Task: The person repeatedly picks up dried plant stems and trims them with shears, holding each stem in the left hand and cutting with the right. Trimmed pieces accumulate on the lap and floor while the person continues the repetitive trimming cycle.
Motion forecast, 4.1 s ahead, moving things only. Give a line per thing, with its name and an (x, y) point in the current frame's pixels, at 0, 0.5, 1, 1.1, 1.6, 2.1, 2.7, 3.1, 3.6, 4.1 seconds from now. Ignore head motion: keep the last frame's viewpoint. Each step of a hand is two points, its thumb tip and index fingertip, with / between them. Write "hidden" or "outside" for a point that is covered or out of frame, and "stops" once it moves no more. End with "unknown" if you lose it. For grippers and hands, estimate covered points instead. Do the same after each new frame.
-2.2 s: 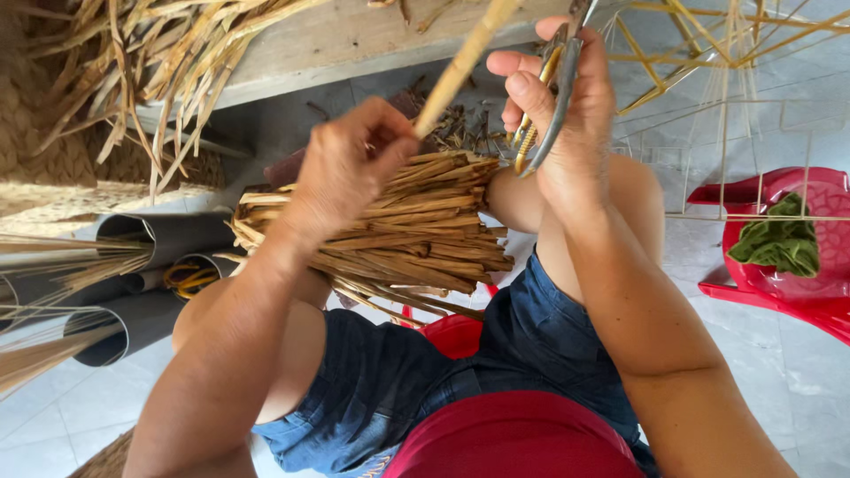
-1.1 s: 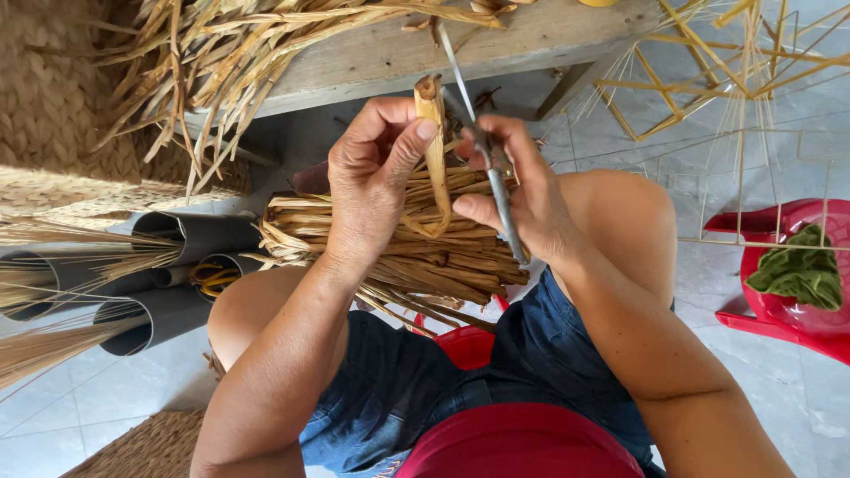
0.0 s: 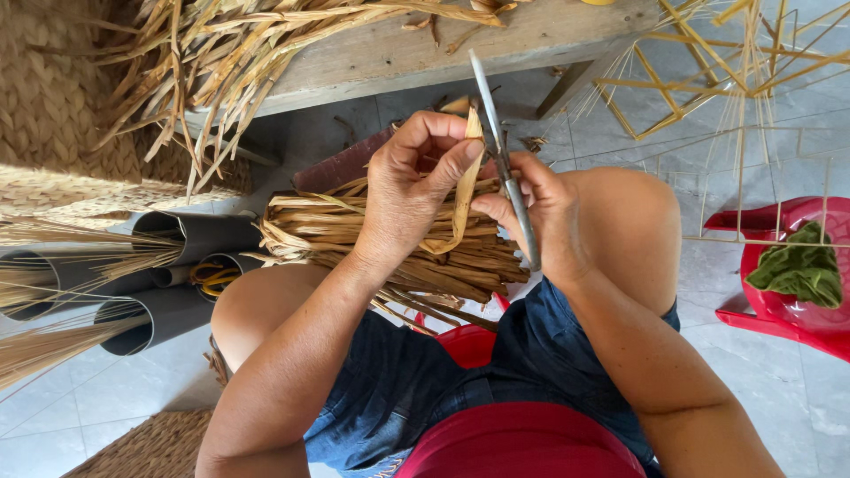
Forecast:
metal shears: (499, 154) (680, 128) (658, 250) (577, 262) (505, 256) (551, 196) (540, 187) (401, 259) (469, 72) (462, 93)
dried plant stem: (461, 212) (530, 177) (432, 186) (389, 189) (369, 194) (466, 158) (514, 179) (283, 189) (224, 85) hidden
left hand: (473, 149)/(468, 137) (522, 206)/(528, 231) (287, 40)/(320, 35) (249, 26)/(286, 15) (351, 74)/(381, 56) (458, 168)/(484, 166) (490, 192)/(512, 232) (89, 91)/(182, 117) outside/(0, 79) (303, 110)/(303, 106)
right hand: (473, 205)/(487, 172) (596, 150)/(620, 116) (586, 280)/(599, 249) (539, 295)/(545, 264) (506, 306)/(517, 247) (535, 262)/(553, 192) (486, 258)/(507, 202) (404, 300)/(404, 248) (465, 105)/(478, 34) (427, 93)/(434, 57)

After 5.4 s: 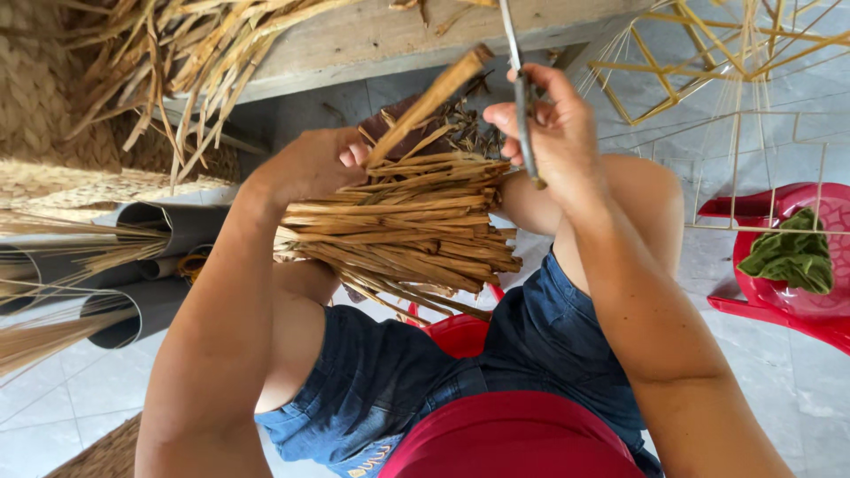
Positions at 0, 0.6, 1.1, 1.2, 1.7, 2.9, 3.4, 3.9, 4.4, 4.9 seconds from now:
metal shears: (519, 77) (548, 67) (560, 63) (556, 71) (566, 86) (482, 139) (491, 141) (501, 135) (507, 130) (535, 119)
dried plant stem: (398, 133) (423, 188) (475, 143) (483, 146) (488, 146) (446, 168) (457, 162) (481, 114) (483, 118) (480, 149)
left hand: (362, 176)/(363, 160) (376, 234)/(376, 197) (467, 166)/(461, 127) (487, 164)/(473, 131) (493, 163)/(480, 142) (456, 119)/(453, 114) (471, 125)/(471, 116) (480, 133)/(483, 111) (478, 136)/(480, 113) (484, 144)/(485, 127)
right hand: (499, 111)/(511, 74) (504, 108)/(532, 65) (515, 118)/(548, 60) (512, 128)/(546, 67) (507, 143)/(547, 81) (451, 211)/(484, 128) (458, 198)/(484, 141) (467, 187)/(488, 143) (476, 181)/(492, 144) (474, 179)/(504, 133)

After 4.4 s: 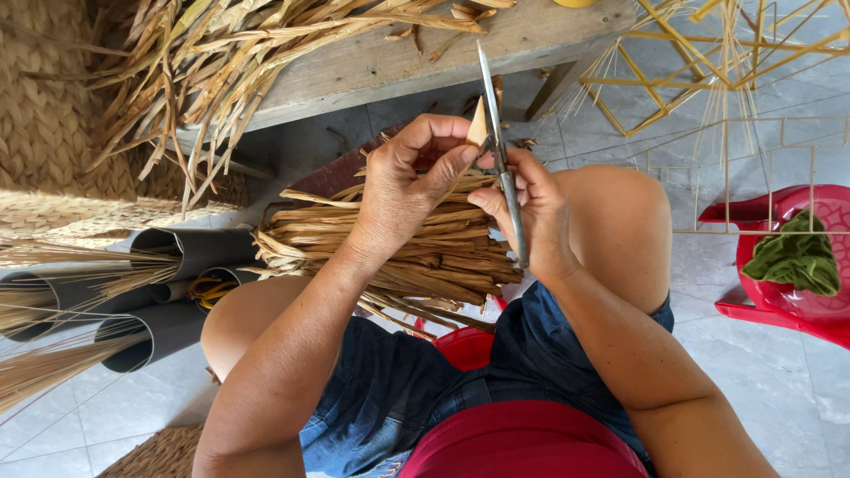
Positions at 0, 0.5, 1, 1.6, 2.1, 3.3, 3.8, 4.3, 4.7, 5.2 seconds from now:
metal shears: (498, 146) (524, 134) (598, 120) (768, 122) (615, 138) (537, 168) (656, 34) (597, 66) (563, 84) (653, 55)
dried plant stem: (474, 135) (472, 165) (500, 179) (537, 115) (304, 116) (460, 187) (376, 95) hidden hidden hidden
dried plant stem: hidden hidden hidden hidden hidden hidden hidden hidden (415, 147) (483, 147)
left hand: (470, 153)/(471, 131) (476, 160)/(476, 144) (487, 198)/(486, 156) (409, 161)/(413, 170) (180, 56)/(204, 42) (461, 251)/(475, 255) (218, 145)/(244, 140) (347, 158)/(348, 151) (401, 161)/(394, 165) (465, 176)/(460, 154)
right hand: (471, 195)/(485, 160) (469, 193)/(496, 148) (527, 157)/(554, 120) (740, 103)/(750, 91) (586, 175)/(581, 143) (528, 207)/(508, 173) (588, 20)/outside unknown

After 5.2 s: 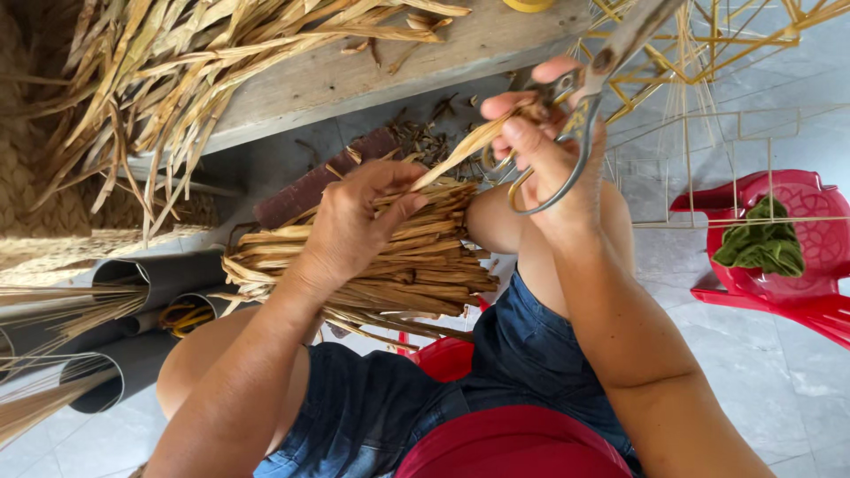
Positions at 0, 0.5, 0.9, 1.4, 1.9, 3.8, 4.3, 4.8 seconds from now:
metal shears: (598, 73) (559, 93) (444, 156) (480, 137) (511, 139) (521, 194) (605, 178) (733, 153)
dried plant stem: (438, 170) (428, 161) (389, 135) (395, 139) (454, 169) hidden (469, 132) (437, 77)
left hand: (424, 199)/(417, 176) (418, 179)/(419, 161) (380, 150)/(382, 133) (395, 156)/(393, 132) (442, 185)/(445, 170) unknown
right hand: (512, 125)/(541, 75) (483, 154)/(500, 100) (434, 221)/(437, 152) (456, 193)/(462, 157) (452, 181)/(483, 133) (479, 131)/(488, 126) (711, 105)/(715, 96) (732, 98)/(747, 76)

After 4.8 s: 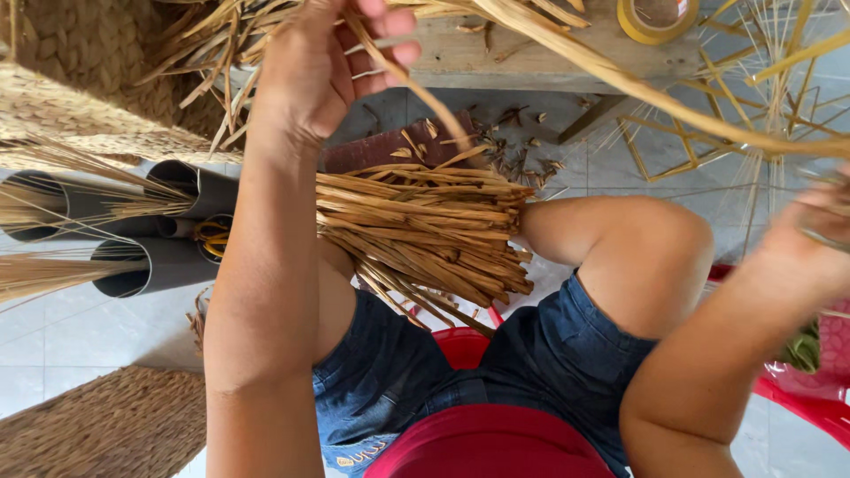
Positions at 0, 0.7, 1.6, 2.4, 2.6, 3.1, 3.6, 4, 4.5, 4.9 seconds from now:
metal shears: (830, 212) (532, 236) (546, 179) (457, 192) (505, 195) (529, 159) (555, 120) (616, 129) (566, 124) (628, 98)
dried plant stem: (584, 60) (285, 30) (394, 72) (337, 86) (254, 96) hidden hidden hidden hidden hidden
dried plant stem: hidden hidden hidden hidden hidden hidden hidden hidden (456, 122) (552, 160)
left hand: outside/(372, 20) outside (367, 28)/(422, 39) (252, 11)/(327, 2) outside outside/(96, 7) (378, 123)/(381, 120) (452, 166)/(450, 164) (453, 135)/(443, 129) (527, 182)/(524, 173)
right hand: (849, 159)/outside (530, 282)/(515, 236) (550, 214)/(525, 183) (430, 230)/(451, 186) (488, 230)/(511, 185) (597, 4)/outside (543, 79)/(549, 77) (599, 109)/(602, 91) (547, 140)/(555, 117) (580, 113)/(609, 88)

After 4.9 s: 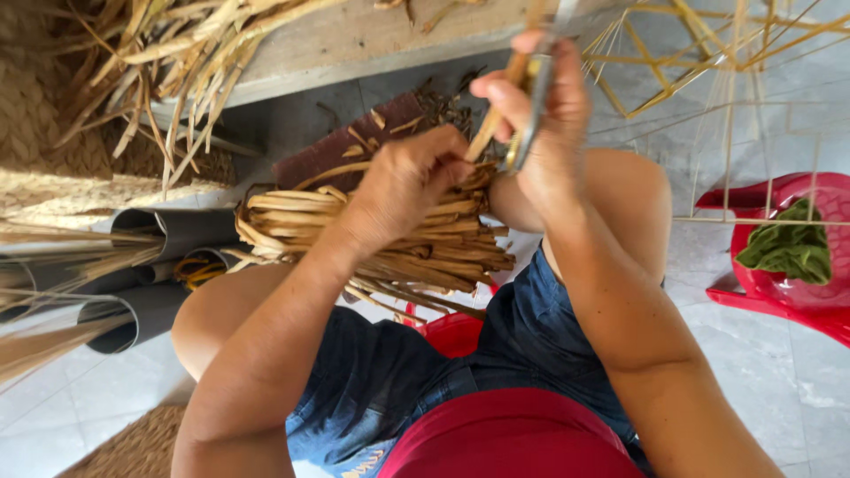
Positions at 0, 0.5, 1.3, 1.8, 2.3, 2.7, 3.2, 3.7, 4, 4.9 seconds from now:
metal shears: (545, 56) (758, 19) (510, 167) (501, 136) (535, 116) (441, 130) (410, 234) (420, 249) (500, 148) (573, 114)
dried plant stem: (481, 139) (550, 142) (398, 76) (443, 103) (431, 98) (283, 135) (387, 222) (375, 203) (377, 202) (429, 224)
left hand: (461, 168)/(456, 159) (450, 191)/(465, 174) (392, 96)/(408, 68) (438, 113)/(444, 88) (434, 120)/(443, 88) (129, 36)/(176, 46) (361, 114)/(381, 118) (418, 98)/(433, 80) (408, 108)/(425, 75) (446, 150)/(446, 135)
right hand: (496, 84)/(523, 49) (629, 66)/outside (463, 207)/(469, 123) (478, 201)/(490, 109) (494, 168)/(500, 131) (435, 172)/(448, 133) (416, 218)/(411, 198) (419, 254)/(410, 221) (466, 211)/(477, 143) (555, 138)/(535, 128)

